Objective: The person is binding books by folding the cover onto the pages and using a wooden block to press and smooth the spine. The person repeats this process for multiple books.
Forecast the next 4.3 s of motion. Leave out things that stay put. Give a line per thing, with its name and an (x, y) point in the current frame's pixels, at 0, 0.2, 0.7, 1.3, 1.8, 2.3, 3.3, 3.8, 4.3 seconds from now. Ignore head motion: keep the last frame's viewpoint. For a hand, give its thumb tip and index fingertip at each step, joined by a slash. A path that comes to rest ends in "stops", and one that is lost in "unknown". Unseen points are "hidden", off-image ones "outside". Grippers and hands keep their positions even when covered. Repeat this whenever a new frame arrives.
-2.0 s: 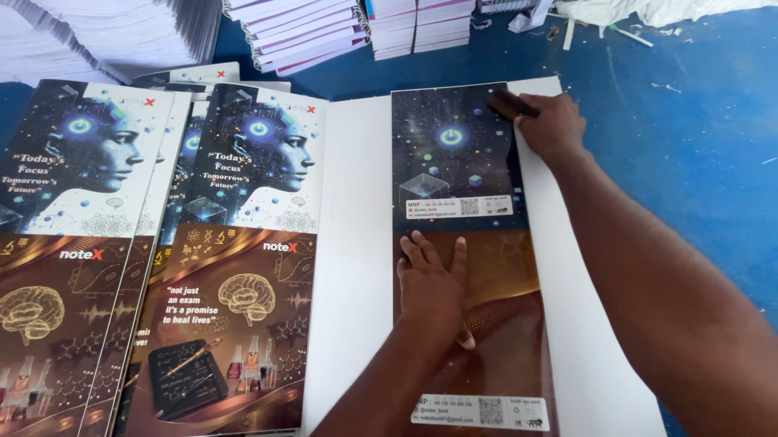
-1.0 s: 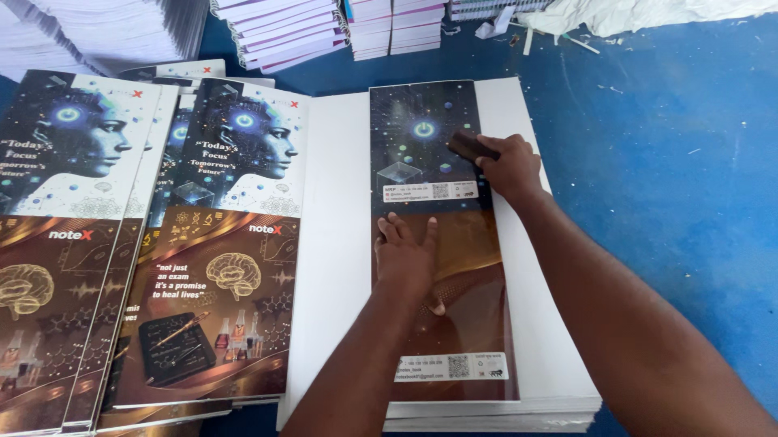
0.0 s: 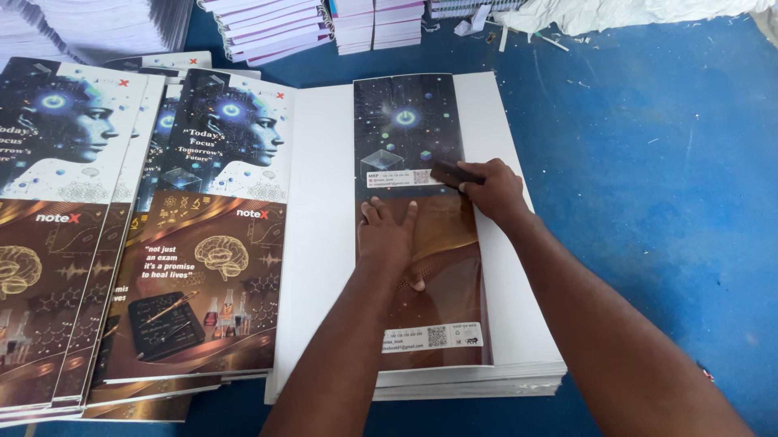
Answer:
dark wooden block: (455, 175) (455, 182) (456, 200) (461, 227) (464, 251) (464, 273) (474, 321) (476, 347) (490, 362)
right hand: (462, 188)/(461, 163) (464, 194)/(461, 170) (464, 212)/(461, 187) (469, 239)/(465, 214) (473, 262)/(467, 238) (477, 283)/(465, 257) (488, 327)/(470, 309) (492, 343)/(476, 334) (506, 358)/(482, 348)

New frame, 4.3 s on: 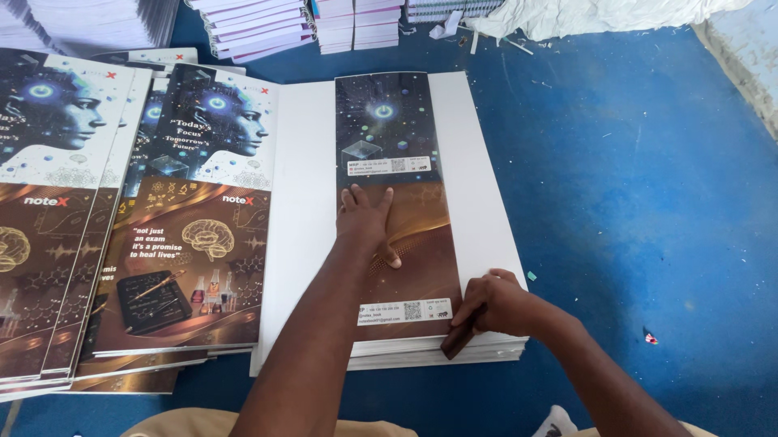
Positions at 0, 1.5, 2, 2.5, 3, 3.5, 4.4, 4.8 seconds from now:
dark wooden block: (462, 334) (531, 232) stops
left hand: (395, 271)/(388, 186) (392, 268)/(384, 189) (393, 268)/(385, 188) (392, 268)/(384, 189) (397, 266)/(385, 200) (399, 221)/(390, 217) (420, 214)/(391, 207) (449, 201)/(383, 177)
right hand: (477, 331)/(454, 323) (540, 238)/(559, 210) (505, 223)/(524, 190) (467, 235)/(484, 204) (452, 251)/(468, 226) (452, 246)/(466, 227) (445, 245)/(443, 221) (440, 228)/(438, 201)

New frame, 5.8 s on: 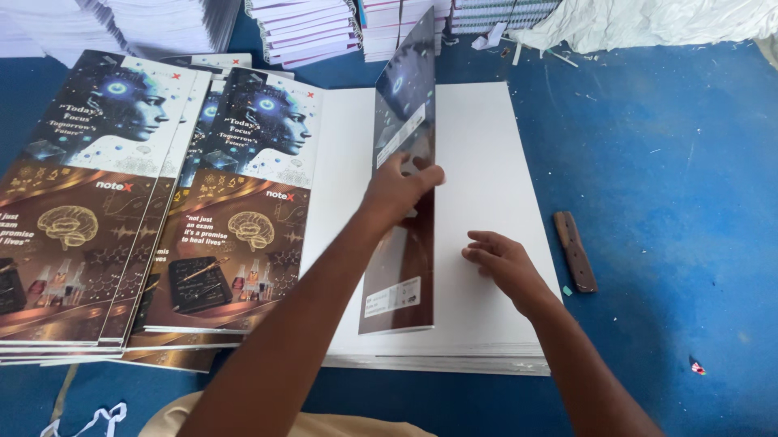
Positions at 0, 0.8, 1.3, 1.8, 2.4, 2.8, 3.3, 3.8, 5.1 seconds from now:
notebook with blue and brown cover: (404, 182) (331, 177) (267, 167) (229, 183) (235, 193) stops
notebook with blue and brown cover and white pages: (452, 209) (452, 209) (452, 209) (452, 209) (452, 209) (452, 209) (452, 209) (452, 209) (423, 206)
left hand: (438, 179)/(407, 159) (320, 156)/(308, 108) (248, 142)/(243, 97) (204, 167)/(184, 127) (187, 208)/(200, 185) (202, 204)/(202, 185) (259, 204)/(250, 190) (344, 244)/(328, 219) (346, 244)/(329, 218)
right hand: (467, 251)/(470, 236) (459, 256)/(467, 239) (457, 257)/(466, 239) (456, 258)/(464, 241) (456, 258)/(462, 243) (457, 257)/(462, 244) (458, 257)/(461, 243) (460, 255)/(465, 240) (512, 257)/(535, 259)

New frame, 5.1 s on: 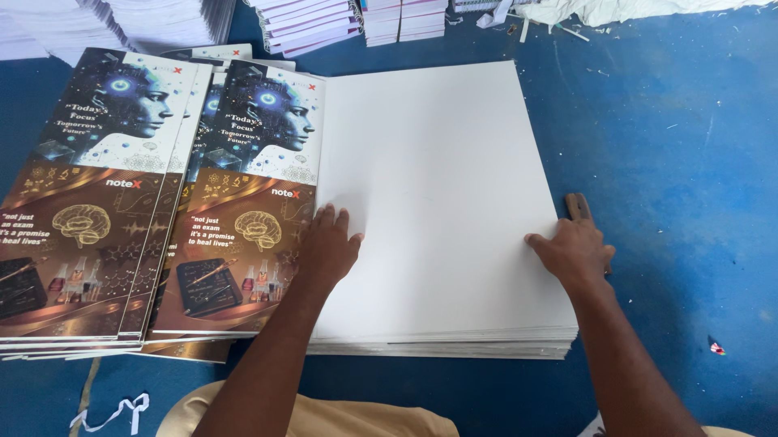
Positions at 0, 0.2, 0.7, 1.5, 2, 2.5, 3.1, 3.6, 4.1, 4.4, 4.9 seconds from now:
notebook with blue and brown cover and white pages: (434, 194) (434, 194) (436, 193) (443, 194) (445, 193) (453, 192) (469, 192) (480, 191) (490, 191) stops
left hand: (360, 235)/(342, 209) (360, 236)/(342, 210) (344, 224)/(343, 205) (326, 222)/(314, 209) (329, 228)/(315, 227) (334, 227)/(325, 222) (352, 228)/(341, 215) (361, 230)/(350, 216) (378, 229)/(367, 215) (387, 228)/(376, 214) (395, 228)/(384, 213)
right hand: (528, 243)/(553, 244) (529, 241)/(556, 235) (541, 230)/(564, 220) (557, 219)/(562, 209) (563, 221)/(567, 211) (571, 219)/(578, 210) (587, 212)/(591, 203) (600, 200)/(602, 198) (596, 188)/(600, 185) (581, 177)/(585, 173) (553, 177)/(568, 171)

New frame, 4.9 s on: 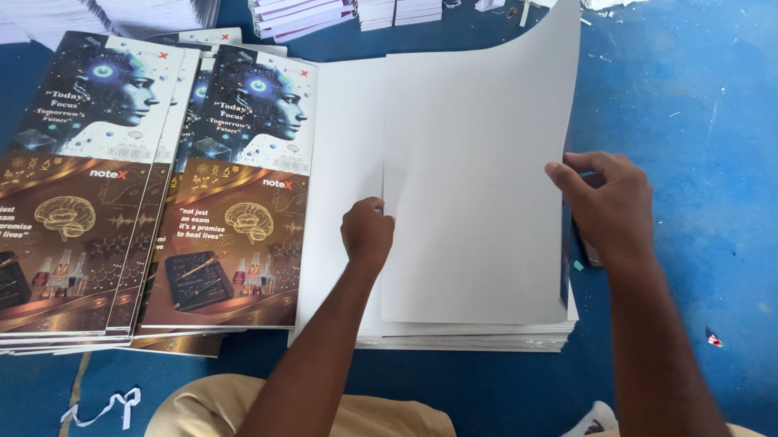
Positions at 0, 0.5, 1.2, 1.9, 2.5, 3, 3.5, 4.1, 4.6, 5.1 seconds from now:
notebook with blue and brown cover and white pages: (484, 182) (479, 182) (481, 176) (477, 168) (468, 163) (461, 163) (454, 165) (451, 171) (446, 173) (444, 173)
left hand: (390, 219)/(379, 204) (385, 221)/(382, 207) (399, 215)/(410, 206) (410, 200)/(404, 215) (431, 175)/(422, 203) (421, 189)/(412, 206) (411, 191)/(410, 202) (407, 202)/(375, 184) (396, 207)/(371, 185) (384, 203)/(372, 186)
right hand: (554, 167)/(569, 161) (506, 182)/(532, 165) (474, 193)/(477, 178) (473, 203)/(465, 183) (443, 212)/(437, 194) (445, 208)/(438, 189) (469, 170)/(492, 130) (459, 183)/(483, 140) (451, 187)/(476, 142) (446, 189)/(471, 144)

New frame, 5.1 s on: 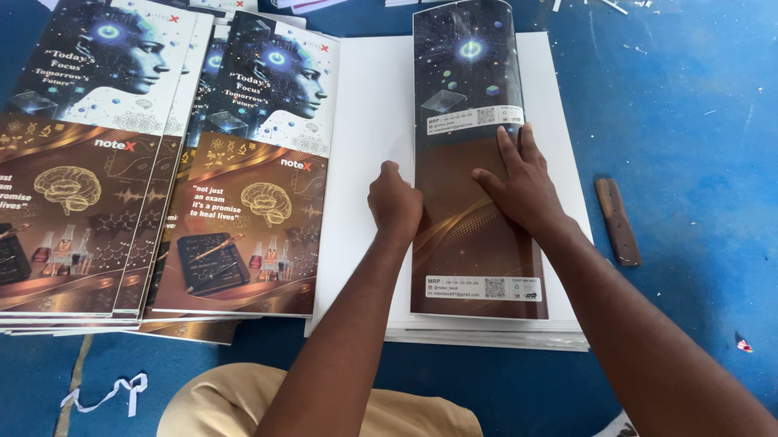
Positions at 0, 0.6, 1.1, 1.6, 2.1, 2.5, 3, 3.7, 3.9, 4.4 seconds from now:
left hand: (406, 187)/(394, 168) (407, 191)/(395, 170) (405, 190)/(396, 171) (406, 192)/(396, 172) (416, 189)/(414, 160) (424, 182)/(421, 164) (455, 228)/(429, 185) (448, 233)/(462, 151) stops
right hand: (475, 174)/(503, 128) (474, 178)/(503, 135) (471, 179)/(500, 133) (469, 182)/(498, 136) (469, 185)/(495, 143) (472, 181)/(495, 144) (473, 180)/(495, 147) (473, 181)/(497, 147) (473, 181)/(497, 147) (501, 163)/(515, 140)

